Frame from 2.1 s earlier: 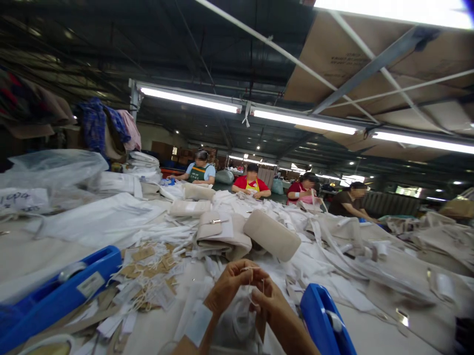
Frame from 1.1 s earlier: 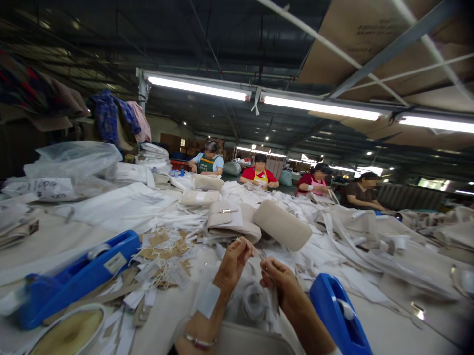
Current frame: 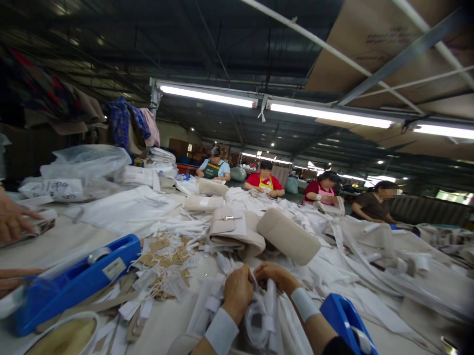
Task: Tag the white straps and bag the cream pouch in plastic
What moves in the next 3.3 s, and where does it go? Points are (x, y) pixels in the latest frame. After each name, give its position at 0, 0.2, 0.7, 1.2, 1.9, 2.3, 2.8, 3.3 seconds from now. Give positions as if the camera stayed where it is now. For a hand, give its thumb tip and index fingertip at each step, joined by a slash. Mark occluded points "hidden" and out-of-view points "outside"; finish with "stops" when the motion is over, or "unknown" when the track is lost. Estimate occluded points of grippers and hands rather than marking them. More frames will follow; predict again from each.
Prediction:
small paper hang tag: (253, 277) (251, 274) (256, 270) (268, 272) (253, 267) (248, 268) hidden hidden
left hand: (244, 283)/(251, 282) (246, 283)/(250, 277) (250, 276)/(252, 272) (251, 267)/(248, 264) (243, 262)/(240, 251) (242, 260)/(237, 246) (259, 271)/(266, 267) (255, 264)/(255, 271)

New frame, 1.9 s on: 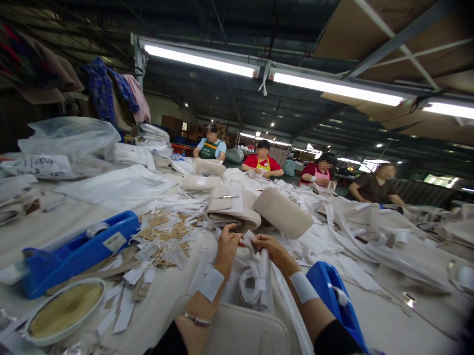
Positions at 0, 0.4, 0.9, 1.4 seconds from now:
left hand: (240, 236)/(237, 226) (239, 234)/(234, 222) (255, 243)/(261, 240) (252, 238)/(251, 243)
right hand: (251, 238)/(257, 245) (246, 239)/(252, 244) (248, 241)/(252, 246) (251, 251)/(252, 247)

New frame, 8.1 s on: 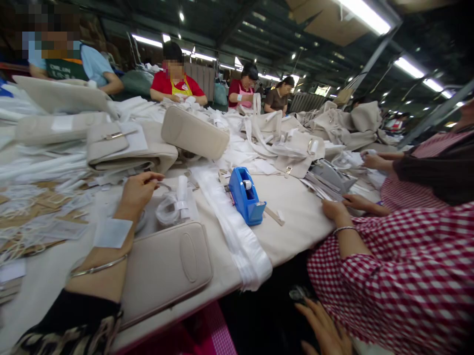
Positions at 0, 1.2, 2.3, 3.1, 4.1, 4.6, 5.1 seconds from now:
right hand: (301, 332)/(296, 303) (303, 295)/(270, 276) outside (271, 328)/(271, 323) (145, 244)/(146, 222) (150, 230)/(150, 218) (127, 256)/(129, 233)

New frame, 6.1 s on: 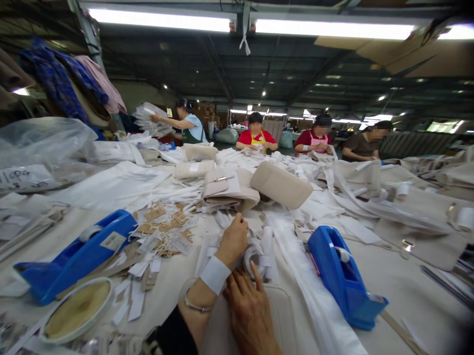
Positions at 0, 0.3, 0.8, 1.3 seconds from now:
left hand: (247, 230)/(252, 233) (247, 237)/(255, 236) stops
right hand: (234, 287)/(225, 272) (235, 286)/(227, 274) (232, 286)/(226, 277) (293, 221)/(287, 216)

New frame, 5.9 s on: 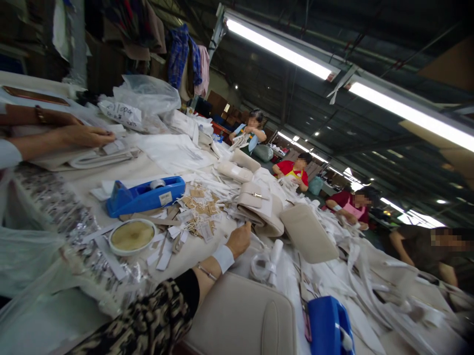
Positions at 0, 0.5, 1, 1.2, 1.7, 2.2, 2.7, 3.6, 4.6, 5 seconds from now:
clear plastic bag: hidden hidden (261, 237) (261, 245) (268, 238) (255, 269) (231, 315) (228, 334) outside outside
left hand: (244, 235)/(250, 232) (245, 229)/(251, 227) (256, 226)/(259, 230) (260, 229)/(263, 232) unknown

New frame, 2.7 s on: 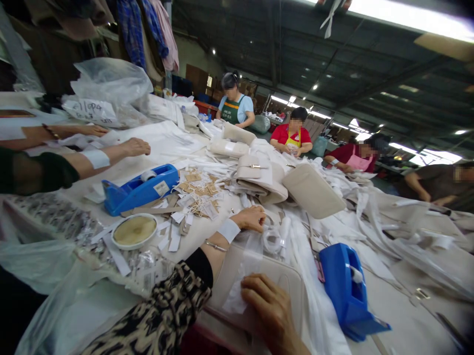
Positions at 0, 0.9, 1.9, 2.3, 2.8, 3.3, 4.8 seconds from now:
clear plastic bag: (244, 276) (243, 291) outside outside outside outside (257, 287)
left hand: (259, 230)/(261, 227) (248, 279)/(265, 285) (246, 301)/(263, 289) (247, 307)/(262, 288) (246, 307)/(261, 286) (247, 307)/(258, 287) (246, 302)/(255, 272)
right hand: (250, 297)/(241, 303) (254, 317)/(239, 311) outside outside outside outside (261, 241)/(258, 246)

